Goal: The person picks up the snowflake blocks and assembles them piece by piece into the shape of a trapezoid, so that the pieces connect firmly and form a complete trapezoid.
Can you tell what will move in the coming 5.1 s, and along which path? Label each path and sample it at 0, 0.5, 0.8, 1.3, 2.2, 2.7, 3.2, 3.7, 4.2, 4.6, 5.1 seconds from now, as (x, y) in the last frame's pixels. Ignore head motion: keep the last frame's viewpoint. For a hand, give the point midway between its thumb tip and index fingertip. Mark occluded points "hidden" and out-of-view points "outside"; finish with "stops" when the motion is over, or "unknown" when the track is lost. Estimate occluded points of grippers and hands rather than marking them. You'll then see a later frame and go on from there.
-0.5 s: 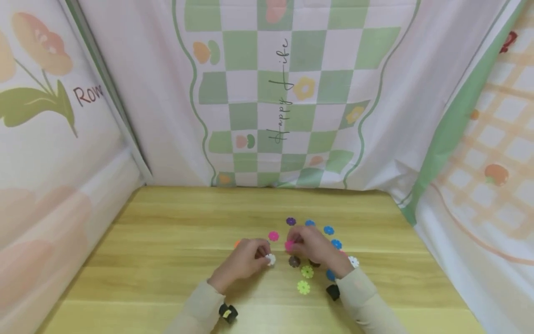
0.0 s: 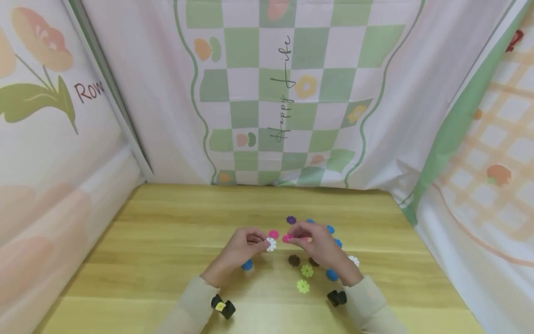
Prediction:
white snowflake block: (271, 245) (274, 243) (273, 242) (265, 237) (222, 233) (224, 234) (234, 238) (243, 240) (247, 241) (247, 241) (243, 240)
pink snowflake block: (287, 238) (283, 242) (282, 240) (274, 236) (230, 230) (233, 232) (242, 238) (252, 240) (256, 241) (256, 244) (251, 240)
orange snowflake block: hidden hidden hidden hidden (237, 245) (240, 244) (259, 238) (265, 236) (265, 238) (265, 241) (258, 239)
left hand: (281, 243) (283, 242) (283, 241) (274, 235) (232, 232) (234, 233) (244, 239) (254, 241) (257, 242) (257, 242) (251, 240)
right hand: (298, 240) (295, 243) (294, 242) (290, 236) (249, 244) (252, 242) (271, 237) (278, 237) (277, 239) (276, 242) (271, 239)

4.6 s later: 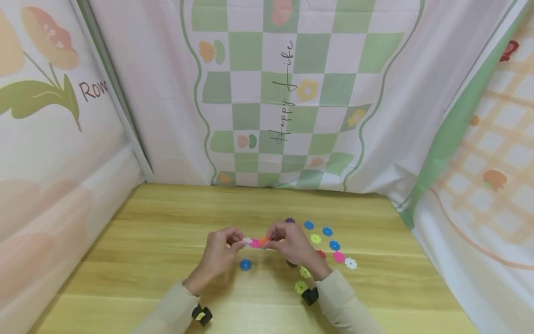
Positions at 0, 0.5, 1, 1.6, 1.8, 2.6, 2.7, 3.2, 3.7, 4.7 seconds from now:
white snowflake block: (247, 241) (242, 240) (230, 232) (231, 235) (232, 236) (234, 237) (235, 237) (237, 239) (242, 241) (242, 245)
pink snowflake block: (255, 244) (251, 240) (237, 229) (239, 232) (240, 233) (243, 234) (243, 234) (245, 236) (250, 239) (249, 241)
orange snowflake block: (264, 241) (258, 239) (245, 226) (246, 229) (248, 230) (250, 231) (251, 232) (253, 234) (257, 237) (257, 238)
blue snowflake block: (245, 264) (245, 264) (245, 264) (253, 252) (259, 237) (261, 229) (261, 229) (262, 232) stops
left hand: (257, 242) (250, 240) (239, 233) (240, 235) (242, 236) (244, 237) (244, 237) (246, 239) (251, 241) (253, 244)
right hand: (275, 243) (270, 240) (256, 256) (264, 252) (270, 237) (273, 231) stops

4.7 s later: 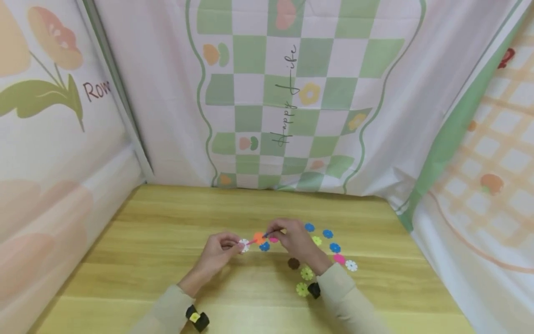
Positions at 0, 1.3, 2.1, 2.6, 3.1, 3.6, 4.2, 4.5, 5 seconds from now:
white snowflake block: (244, 246) (242, 264) (243, 262) (247, 263) (251, 265) (254, 266) (256, 279) stops
pink snowflake block: (251, 242) (247, 256) (247, 253) (251, 256) (254, 258) (258, 261) (257, 270) stops
orange snowflake block: (259, 239) (253, 250) (252, 247) (253, 245) (252, 248) (260, 253) (258, 262) stops
blue snowflake block: (268, 235) (256, 241) (255, 238) (258, 238) (258, 241) (263, 246) (259, 252) stops
blue snowflake block: (264, 247) (263, 245) (266, 229) (268, 229) (264, 235) (266, 238) (261, 243) stops
left hand: (254, 245) (264, 244) (264, 242) (265, 241) (265, 243) (272, 245) (271, 244) stops
right hand: (278, 235) (273, 248) (276, 229) (280, 229) (276, 233) (278, 234) (281, 235) (284, 238) (285, 233)

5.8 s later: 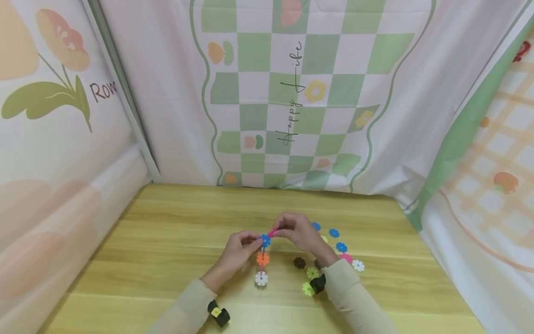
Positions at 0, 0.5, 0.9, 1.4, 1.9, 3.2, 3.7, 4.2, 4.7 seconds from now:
white snowflake block: (261, 279) (260, 277) (261, 275) (262, 271) (260, 265) stops
pink snowflake block: (262, 270) (260, 267) (261, 266) (262, 263) (260, 259) stops
purple snowflake block: hidden hidden (296, 223) (296, 222) (292, 221) (282, 227) stops
right hand: (284, 232) (281, 231) (302, 216) (306, 226) (305, 221) (296, 225) stops

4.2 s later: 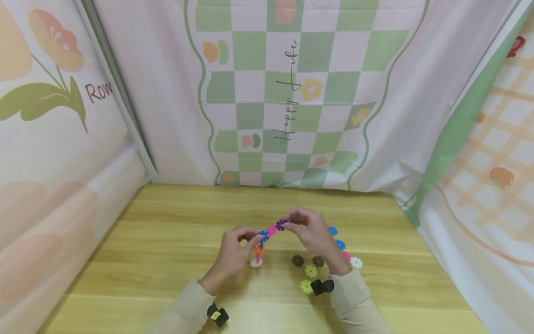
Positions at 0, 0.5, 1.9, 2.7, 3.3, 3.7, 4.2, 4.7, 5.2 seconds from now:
white snowflake block: (256, 263) (256, 263) (274, 301) (286, 283) (283, 275) (277, 281) (279, 287) stops
pink snowflake block: (258, 257) (258, 257) (272, 291) (281, 277) (279, 269) (272, 275) (274, 280) stops
orange snowflake block: (259, 250) (260, 250) (269, 282) (276, 270) (274, 263) (268, 268) (269, 273) stops
blue snowflake block: (261, 244) (262, 244) (268, 272) (271, 262) (269, 256) (264, 261) (263, 265) stops
blue snowflake block: (264, 236) (265, 236) (267, 262) (266, 255) (263, 249) (259, 252) (258, 258) stops
pink snowflake block: (272, 230) (272, 232) (271, 253) (267, 245) (263, 241) (261, 244) (260, 249) stops
purple snowflake block: (280, 225) (280, 226) (273, 246) (267, 237) (262, 232) (262, 235) (261, 240) stops
pink snowflake block: hidden hidden hidden (306, 235) (283, 223) (269, 221) (262, 229) stops
right hand: (294, 223) (293, 224) (285, 241) (316, 237) (294, 221) (281, 219) (274, 226) (270, 232) (300, 240)

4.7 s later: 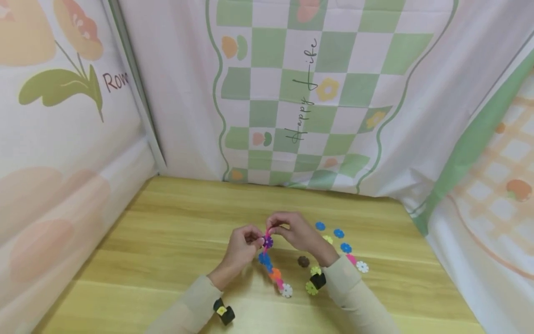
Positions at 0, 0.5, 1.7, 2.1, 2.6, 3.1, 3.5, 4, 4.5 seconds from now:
white snowflake block: (286, 290) (290, 289) (292, 288) (292, 288) (293, 290) (288, 293) (288, 297) (288, 298) (284, 303)
pink snowflake block: (280, 283) (284, 283) (286, 281) (285, 281) (287, 284) (281, 287) (282, 290) (282, 292) (278, 296)
orange snowflake block: (275, 275) (278, 274) (280, 274) (280, 274) (281, 277) (275, 279) (276, 281) (276, 283) (273, 286)
brown snowflake block: (304, 262) (304, 262) (287, 227) (279, 222) (275, 225) (270, 228) (270, 230) stops
right hand: (279, 232) (308, 242) (298, 227) (290, 219) (282, 222) (278, 226) (278, 229) stops

